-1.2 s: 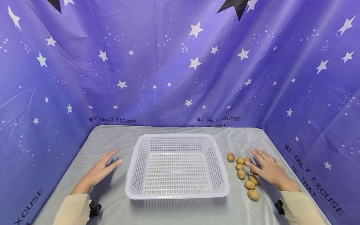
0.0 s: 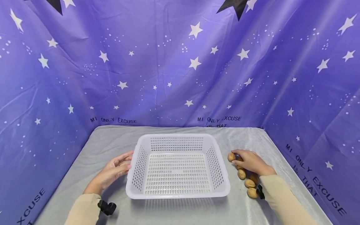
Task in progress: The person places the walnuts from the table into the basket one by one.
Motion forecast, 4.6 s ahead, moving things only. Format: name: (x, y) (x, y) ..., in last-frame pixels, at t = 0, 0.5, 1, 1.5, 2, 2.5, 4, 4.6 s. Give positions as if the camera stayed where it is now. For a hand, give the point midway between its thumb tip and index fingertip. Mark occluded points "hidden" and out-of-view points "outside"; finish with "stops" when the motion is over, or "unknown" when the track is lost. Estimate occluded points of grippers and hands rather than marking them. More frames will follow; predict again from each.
brown walnut: (232, 157) (232, 157) (232, 151) (220, 142) (192, 140) (167, 148) (151, 157) (151, 157)
right hand: (235, 157) (236, 158) (236, 152) (224, 142) (195, 141) (170, 151) (162, 155) (181, 147)

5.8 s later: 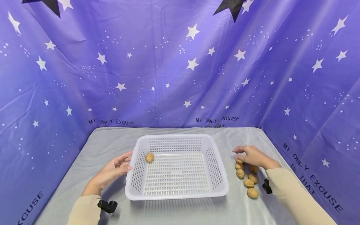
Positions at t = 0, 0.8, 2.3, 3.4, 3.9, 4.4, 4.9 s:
brown walnut: (239, 161) (239, 159) (190, 139) (163, 159) stops
right hand: (238, 155) (240, 158) (190, 139) (163, 158) (163, 158) (175, 150) (199, 142)

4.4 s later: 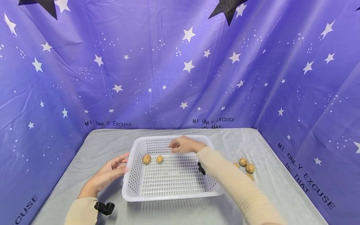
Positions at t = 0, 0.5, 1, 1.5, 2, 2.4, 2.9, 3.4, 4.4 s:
brown walnut: (243, 162) (243, 162) (243, 162) (243, 162) (243, 161) (240, 153) (225, 141) (196, 137) (171, 158)
right hand: (171, 151) (196, 143) (228, 145) (242, 159) (243, 161) (240, 153) (225, 140) (196, 137) (170, 158)

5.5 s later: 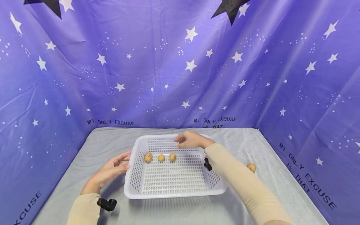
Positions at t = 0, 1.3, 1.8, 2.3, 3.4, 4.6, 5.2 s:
brown walnut: (236, 166) (236, 166) (236, 165) (235, 159) (200, 142) (182, 158) (182, 159)
right hand: (178, 145) (234, 159) (237, 166) (236, 158) (199, 143) (182, 159) (185, 153)

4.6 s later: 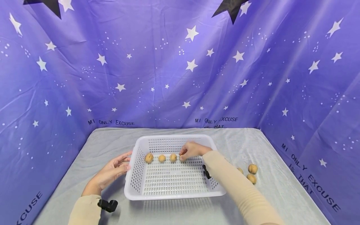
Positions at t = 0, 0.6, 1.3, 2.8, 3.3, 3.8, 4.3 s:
brown walnut: (253, 169) (253, 169) hidden (253, 169) (249, 159) (227, 144) (199, 144)
right hand: (182, 159) (185, 153) (207, 143) (256, 168) (251, 157) (229, 143) (199, 143)

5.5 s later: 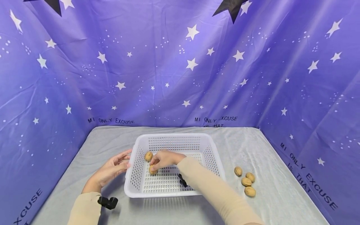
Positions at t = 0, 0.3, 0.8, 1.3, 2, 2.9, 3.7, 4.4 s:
brown walnut: (238, 171) (238, 171) (238, 171) (238, 171) (238, 171) (238, 172) (235, 164) (217, 146)
right hand: (152, 169) (152, 168) (157, 160) (175, 149) (218, 143) (239, 169) (236, 161) (218, 143)

